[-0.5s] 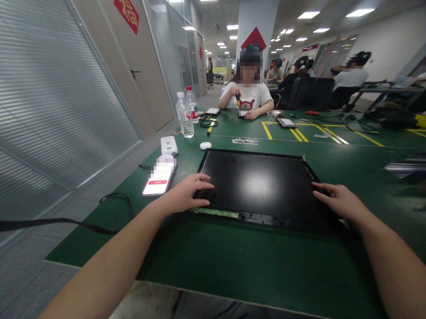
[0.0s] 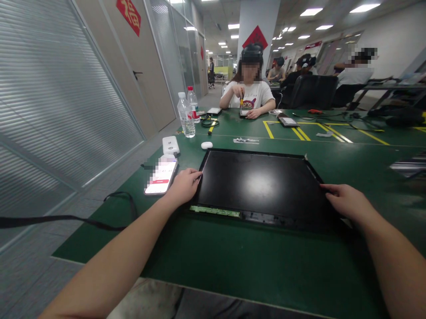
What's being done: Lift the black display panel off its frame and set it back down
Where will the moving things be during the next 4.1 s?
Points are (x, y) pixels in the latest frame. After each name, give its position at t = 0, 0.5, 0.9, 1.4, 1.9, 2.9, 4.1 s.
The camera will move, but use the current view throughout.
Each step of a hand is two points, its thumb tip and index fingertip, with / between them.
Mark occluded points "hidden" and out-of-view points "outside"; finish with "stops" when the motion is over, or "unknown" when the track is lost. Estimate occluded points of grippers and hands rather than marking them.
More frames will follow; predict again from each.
left hand: (198, 179)/(202, 174) (197, 180)/(203, 173) (196, 181)/(204, 174) (196, 179)/(202, 171) (196, 179)/(202, 176) (201, 176)/(202, 168) (200, 171)/(206, 169)

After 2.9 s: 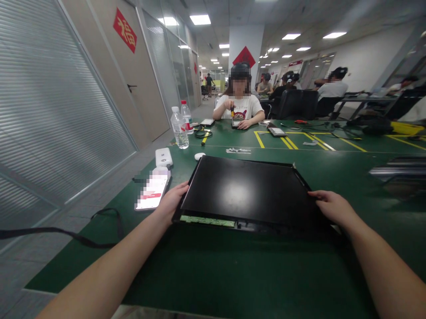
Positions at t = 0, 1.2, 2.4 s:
left hand: (193, 188)/(195, 180) (192, 184)/(198, 182) (203, 192)/(201, 183)

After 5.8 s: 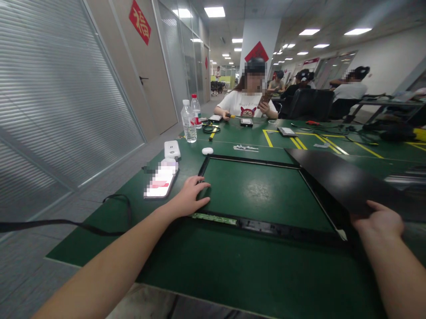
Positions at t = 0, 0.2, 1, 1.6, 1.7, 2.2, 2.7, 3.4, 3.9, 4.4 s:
black display panel: (349, 181) (350, 180) (350, 180) (345, 175) (340, 173) (309, 175) (290, 180) (272, 179) (249, 173) (252, 178)
left hand: (209, 199)/(211, 187) (210, 199)/(211, 188) (211, 201)/(211, 187) (211, 196)/(212, 185) (211, 194)/(212, 184) (204, 178)/(204, 168) (199, 175)/(205, 171) (191, 172)/(195, 164) (182, 169)/(186, 155) (192, 182)/(201, 161)
right hand: (363, 204)/(374, 201) (362, 205)/(372, 200) (362, 203)/(374, 200) (367, 194)/(378, 188) stops

